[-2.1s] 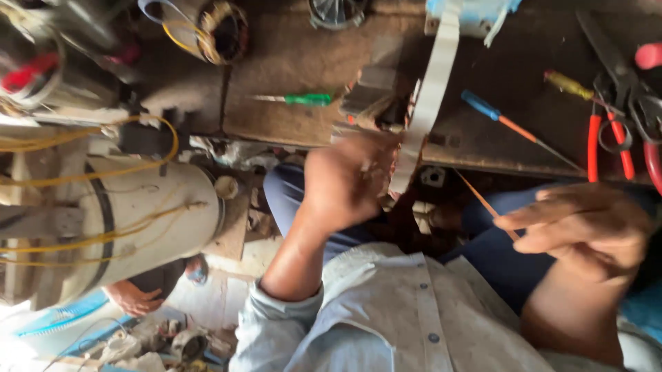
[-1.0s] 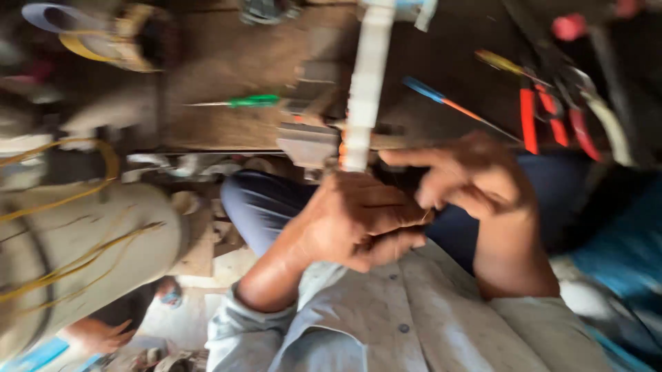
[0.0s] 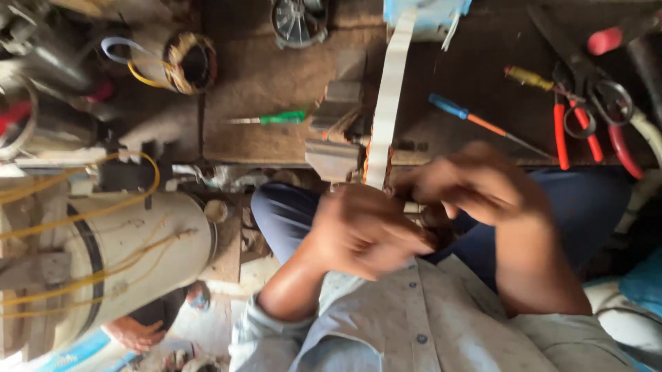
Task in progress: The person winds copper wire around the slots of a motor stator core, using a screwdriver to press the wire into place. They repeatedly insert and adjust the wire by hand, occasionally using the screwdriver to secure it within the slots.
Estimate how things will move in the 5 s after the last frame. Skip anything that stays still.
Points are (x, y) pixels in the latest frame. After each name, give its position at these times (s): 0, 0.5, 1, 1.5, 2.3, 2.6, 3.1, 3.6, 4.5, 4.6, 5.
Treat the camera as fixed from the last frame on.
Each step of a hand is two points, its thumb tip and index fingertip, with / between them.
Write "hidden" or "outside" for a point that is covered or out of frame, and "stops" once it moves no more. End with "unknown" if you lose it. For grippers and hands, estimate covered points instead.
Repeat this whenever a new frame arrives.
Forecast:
left hand: (410, 217)/(404, 211) (394, 204)/(388, 210) (401, 218)/(389, 206) (404, 239)/(411, 222) (380, 185)/(380, 183) (358, 143)/(355, 150) (360, 147)/(353, 156) (353, 147)/(347, 150) (378, 152)/(371, 154) (356, 145)/(350, 149) (379, 165)/(369, 159)
right hand: (451, 204)/(438, 203) (432, 181)/(424, 185) (427, 186)/(418, 188) (439, 197)/(427, 196) (476, 200)/(468, 199) (421, 143)/(413, 141) (426, 152)/(413, 144) (426, 149)/(417, 149) (416, 156)/(406, 159) (434, 161)/(418, 153) (417, 150)/(408, 146)

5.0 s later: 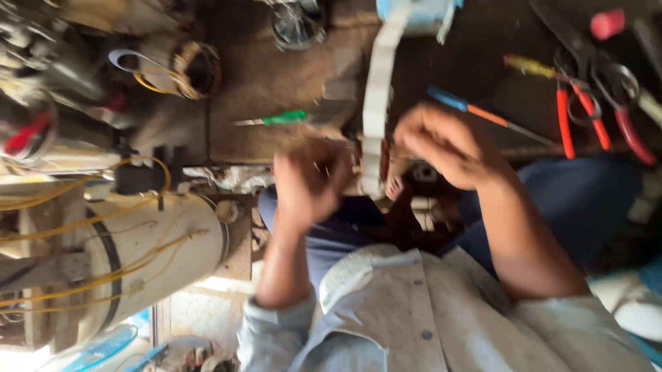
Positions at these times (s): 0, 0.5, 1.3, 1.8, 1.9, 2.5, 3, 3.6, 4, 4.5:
left hand: (373, 159)/(364, 154) (358, 150)/(353, 163) (402, 226)/(400, 216) (413, 223)/(401, 208) (413, 210)/(404, 200) (354, 152)/(353, 164) (359, 148)/(357, 157) (344, 145)/(344, 149) (351, 143)/(351, 151) (352, 145)/(350, 161)
right hand: (414, 144)/(405, 140) (412, 145)/(403, 144) (460, 213)/(448, 214) (465, 192)/(450, 190) (414, 171)/(392, 174) (412, 145)/(407, 146) (410, 150)/(399, 147) (435, 169)/(418, 159) (413, 150)/(406, 150) (409, 142)/(403, 143)

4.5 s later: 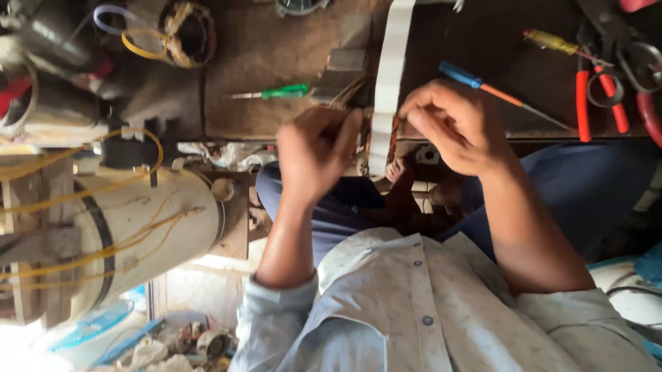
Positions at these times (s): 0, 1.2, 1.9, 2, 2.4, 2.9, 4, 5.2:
thin copper winding wire: hidden (446, 142) (459, 169) (460, 172) (466, 187) (456, 183) hidden hidden
left hand: (357, 121)/(354, 138) (364, 125)/(362, 121) (434, 219)/(445, 194) (420, 218)/(425, 200) (396, 194)/(421, 189) (390, 172)/(399, 161) (418, 194)/(421, 183) (401, 171)/(396, 170)
right hand: (419, 119)/(413, 120) (486, 165)/(474, 160) (489, 179)/(476, 172) (454, 150)/(441, 146) (516, 198)/(504, 200) (500, 198)/(487, 198) (489, 187)/(474, 192) (444, 154)/(433, 157)

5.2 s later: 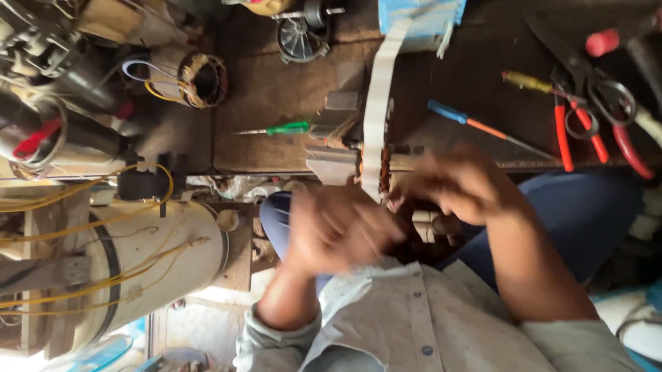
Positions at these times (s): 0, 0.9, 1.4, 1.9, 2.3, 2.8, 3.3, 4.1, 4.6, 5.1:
thin copper winding wire: hidden hidden (445, 224) (445, 235) (435, 188) (418, 167) (410, 158) hidden hidden hidden
left hand: (392, 200)/(387, 199) (399, 226)/(413, 217) (395, 216)/(397, 215) (394, 218)/(380, 226) (340, 152)/(338, 151) (353, 150)/(352, 147) (354, 147)/(352, 141) (413, 233)/(413, 227) (432, 250)/(439, 228) (362, 154)/(360, 148)
right hand: (434, 184)/(424, 186) (475, 211)/(462, 208) (493, 233)/(487, 224) (482, 219)/(464, 219) (474, 197)/(456, 181) (433, 173)/(421, 160) (437, 170)/(419, 153) (437, 193)/(432, 194) (438, 187)/(435, 189) (453, 174)/(443, 173)

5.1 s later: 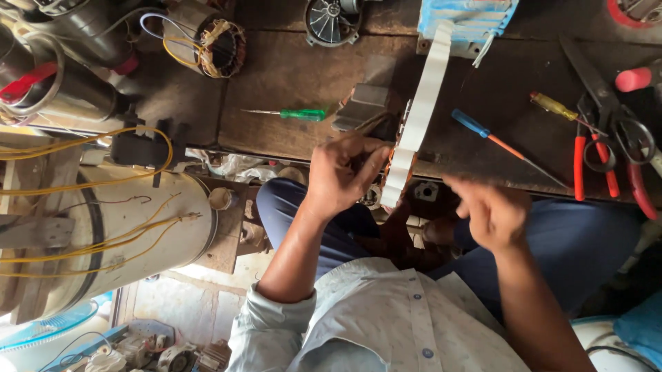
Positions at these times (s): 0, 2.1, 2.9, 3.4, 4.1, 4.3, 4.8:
blue-handled screwdriver with orange shaft: (507, 148) hidden (536, 189) (518, 179) (509, 154) (507, 170) (521, 183)
left hand: (384, 155)/(382, 148) (394, 181)/(392, 136) (390, 194)/(386, 147) (389, 194)/(380, 155) (386, 194)/(375, 167) stops

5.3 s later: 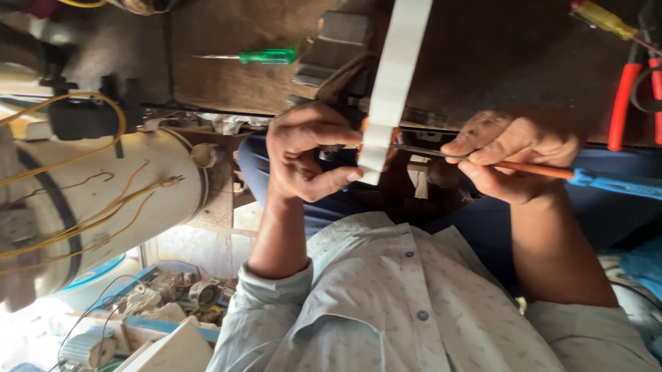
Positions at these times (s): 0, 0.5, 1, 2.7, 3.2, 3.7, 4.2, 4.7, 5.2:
blue-handled screwdriver with orange shaft: (538, 169) (542, 180) (521, 180) hidden hidden hidden hidden (501, 83) (501, 83)
left hand: (362, 175)/(355, 137) (364, 176)/(359, 135) (364, 172)/(360, 133) (376, 56)/(384, 44) (384, 63)/(387, 33) (369, 100)/(380, 76) (372, 122)/(379, 109) (365, 125)/(370, 110) (276, 99)/(261, 75)
right hand: (471, 164)/(484, 158) (468, 168)/(481, 160) (457, 154)/(470, 151) unknown

